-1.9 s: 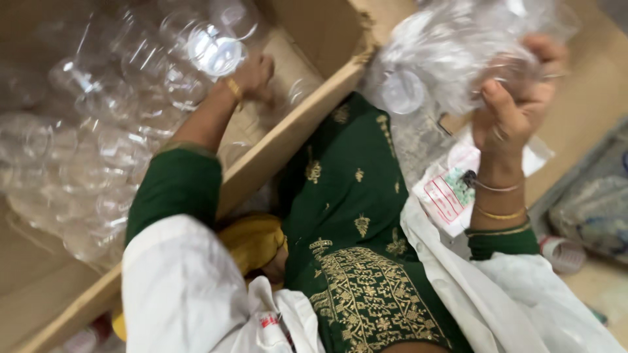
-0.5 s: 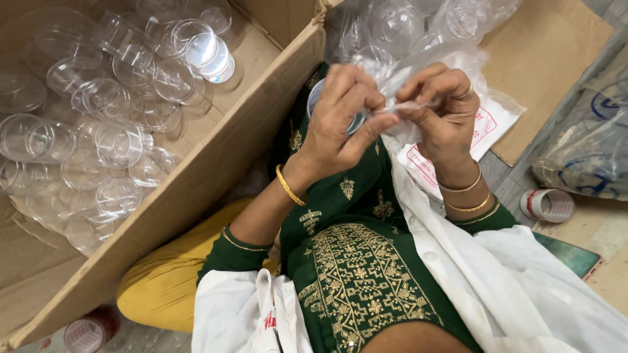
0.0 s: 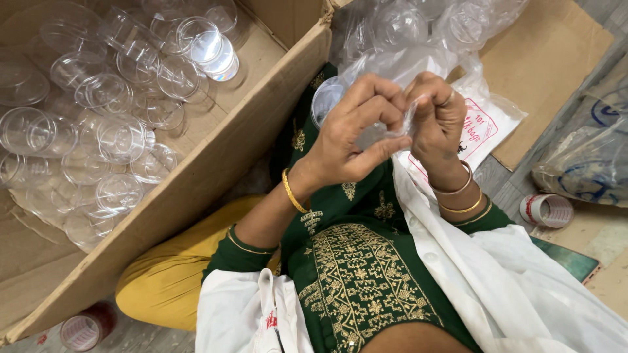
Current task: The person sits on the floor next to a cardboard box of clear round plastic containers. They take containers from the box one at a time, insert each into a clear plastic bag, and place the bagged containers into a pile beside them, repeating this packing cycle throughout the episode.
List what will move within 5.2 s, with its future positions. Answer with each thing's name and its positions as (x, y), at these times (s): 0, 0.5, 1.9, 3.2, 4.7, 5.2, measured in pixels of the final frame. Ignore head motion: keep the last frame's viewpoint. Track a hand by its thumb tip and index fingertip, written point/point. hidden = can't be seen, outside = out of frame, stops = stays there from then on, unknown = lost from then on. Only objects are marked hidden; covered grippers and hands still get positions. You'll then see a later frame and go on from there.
clear round plastic container: (334, 102) (334, 102) (348, 98) (402, 19) hidden hidden
clear plastic bag: (402, 88) (400, 155) (369, 115) (402, 15) hidden hidden
bunch of clear plastic bags: (476, 123) (476, 123) (476, 123) (476, 123) hidden (518, 55)
left hand: (401, 140)/(389, 126) (357, 179)/(365, 165) (320, 114)/(316, 94) (316, 118)/(316, 114) (274, 136)/(274, 132) (393, 110)/(379, 66)
right hand: (421, 100)/(414, 111) (469, 121)/(478, 126) (372, 97)/(372, 90) (375, 25)/outside unknown

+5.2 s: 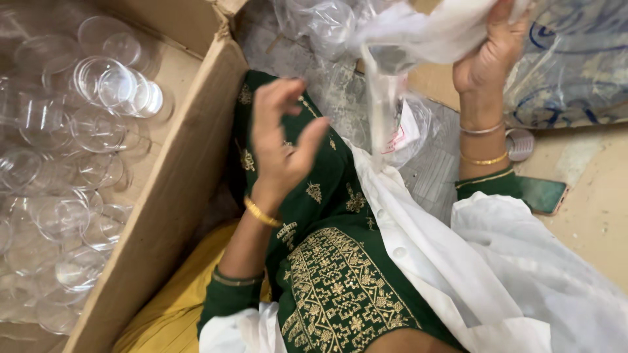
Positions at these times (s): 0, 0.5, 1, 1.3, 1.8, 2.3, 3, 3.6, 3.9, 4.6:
bunch of clear plastic bags: (432, 34) (298, 83) (228, 169) (194, 193) (302, 5) outside (419, 92) (356, 303) outside (331, 326)
clear round plastic container: (100, 132) (100, 132) (100, 132) (100, 132) (100, 132) (128, 113) (288, 108) (261, 121) stops
left hand: (327, 121)/(298, 82) (280, 60)/(282, 46) (347, 122)/(347, 115) (330, 107)/(329, 93) (102, 41)/(76, 37) (155, 114)/(110, 80) (307, 127)/(289, 73) (355, 117)/(337, 81) (353, 131)/(334, 104) (345, 123)/(335, 109)
right hand: (506, 1)/outside outside (318, 64)/(306, 39) (303, 73)/(286, 52) outside outside (454, 13)/outside (372, 84)/(380, 62) (362, 94)/(369, 74) (367, 90)/(379, 87)

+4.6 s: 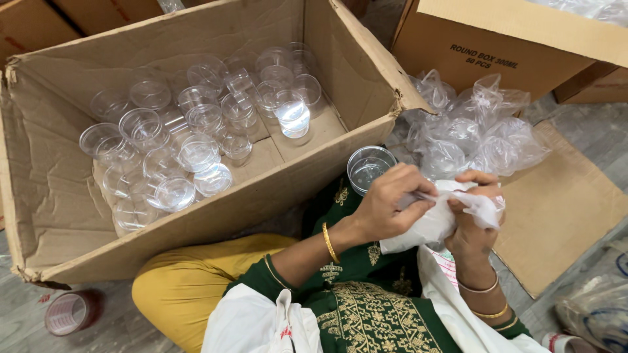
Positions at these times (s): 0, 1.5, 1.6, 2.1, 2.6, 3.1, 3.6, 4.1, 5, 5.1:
bunch of clear plastic bags: (442, 211) (441, 208) (437, 208) (414, 235) (415, 248) (412, 224) (451, 192) (498, 97) (485, 174) (476, 176)
clear round plastic container: (372, 171) (372, 171) (372, 171) (372, 171) (372, 171) (370, 177) (427, 206) (473, 101) hidden hidden
clear round plastic container: (291, 115) (291, 115) (291, 115) (291, 115) (291, 115) (291, 115) (291, 115) (295, 111) (355, 80) (362, 95)
clear plastic bag: hidden hidden hidden hidden (388, 239) (389, 214) (434, 206) (478, 101) hidden hidden
left hand: (430, 204)/(430, 190) (445, 229)/(437, 211) (437, 230)/(431, 219) (393, 204)/(395, 215) (364, 206)/(359, 192) (361, 178)/(349, 165) (421, 237)/(430, 224) (303, 102)/(295, 87) (337, 111)/(333, 56) (348, 125)/(355, 61)
right hand: (453, 200)/(463, 202) (455, 198)/(450, 202) (454, 198)/(443, 203) (448, 211)/(436, 218) (441, 218)/(443, 220) (394, 201)/(393, 195) (473, 176)/(464, 167) (508, 80)/(508, 70) (504, 164)/(523, 163) (500, 172)/(522, 170)

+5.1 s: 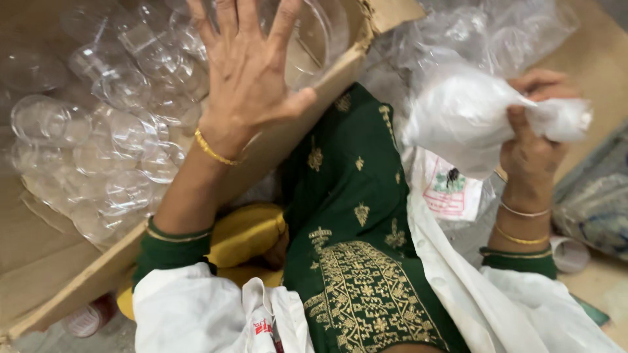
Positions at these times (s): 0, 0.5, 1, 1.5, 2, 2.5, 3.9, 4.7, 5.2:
bunch of clear plastic bags: (476, 116) (442, 171) (440, 177) (413, 182) (401, 198) (378, 189) (530, 33) (486, 104) (482, 138)
clear round plastic container: (309, 34) (363, 142) (341, 143) (341, 143) (341, 143) (341, 143) hidden hidden hidden
clear round plastic container: hidden hidden hidden hidden hidden hidden (233, 151) (221, 145) (332, 156)
clear plastic bag: hidden hidden hidden hidden hidden (357, 179) (492, 25) hidden hidden
left hand: (301, 80)/outside (359, 178)/(376, 111) (425, 195)/(419, 180) (408, 176)/(395, 165) (396, 200)/(389, 191) (319, 146)/(298, 130) (217, 115)/(204, 83) (231, 149)/(225, 129) (312, 155)/(299, 108)
right hand: (507, 108)/(537, 101) (469, 150)/(486, 148) (450, 163)/(434, 162) (413, 166)/(429, 167) (443, 158)/(426, 165) (390, 141)/(397, 142) (532, 7)/(534, 7) (541, 93)/(572, 84) (529, 126)/(554, 118)

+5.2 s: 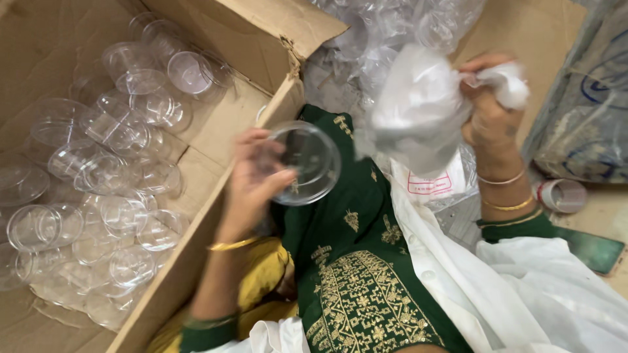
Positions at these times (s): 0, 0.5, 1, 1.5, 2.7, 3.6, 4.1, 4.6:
bunch of clear plastic bags: (427, 106) (399, 155) (393, 188) (360, 178) hidden (458, 52) (462, 89) (414, 140)
clear round plastic container: (299, 164) (316, 156) (319, 152) (320, 143) hidden hidden hidden hidden
clear round plastic container: hidden hidden hidden hidden (143, 132) (141, 84) (327, 131) (330, 136)
clear plastic bag: hidden hidden hidden (342, 166) hidden outside stops
left hand: (282, 169)/(259, 133) (337, 161)/(306, 133) (362, 198)/(356, 187) (304, 154)/(283, 143) (143, 95)/(123, 83) (161, 80)/(129, 45) (338, 152)/(359, 140) (385, 163)/(367, 138)
right hand: (461, 82)/(478, 69) (431, 109)/(429, 115) (419, 135)/(415, 153) (351, 131)/(347, 126) unknown

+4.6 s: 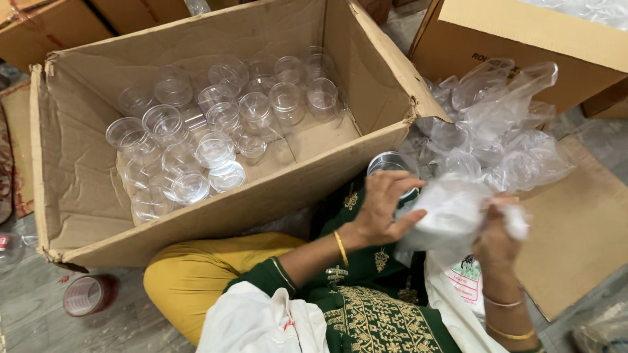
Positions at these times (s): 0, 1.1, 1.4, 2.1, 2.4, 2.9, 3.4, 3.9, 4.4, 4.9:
bunch of clear plastic bags: (453, 218) (409, 224) (409, 232) (542, 108) (531, 111) (489, 160) (505, 189) (451, 212) (459, 219) (450, 220)
clear round plastic container: (392, 174) (390, 177) (399, 189) (502, 131) hidden hidden hidden hidden hidden hidden
clear round plastic container: (286, 102) (286, 102) (286, 102) (286, 102) (286, 102) (288, 104) (400, 119) (412, 190) (399, 186) (399, 186)
clear plastic bag: hidden (398, 211) (400, 215) (516, 120) (509, 113) stops
left hand: (423, 218)/(420, 190) (378, 178)/(361, 158) (389, 200)/(390, 181) (311, 91)/(310, 84) (280, 107)/(275, 88) (297, 124)/(297, 89) (381, 152)/(398, 100) (429, 213)/(429, 179) (456, 215)/(451, 201) (456, 210)/(445, 203)
right hand: (498, 205)/(496, 206) (416, 197)/(419, 187) (413, 201)/(418, 182) (576, 74)/(578, 74) (555, 103)/(551, 104) (512, 161)/(533, 162) (528, 184)/(549, 188) (466, 207)/(477, 212) (468, 211)/(470, 211) (467, 208)/(474, 205)

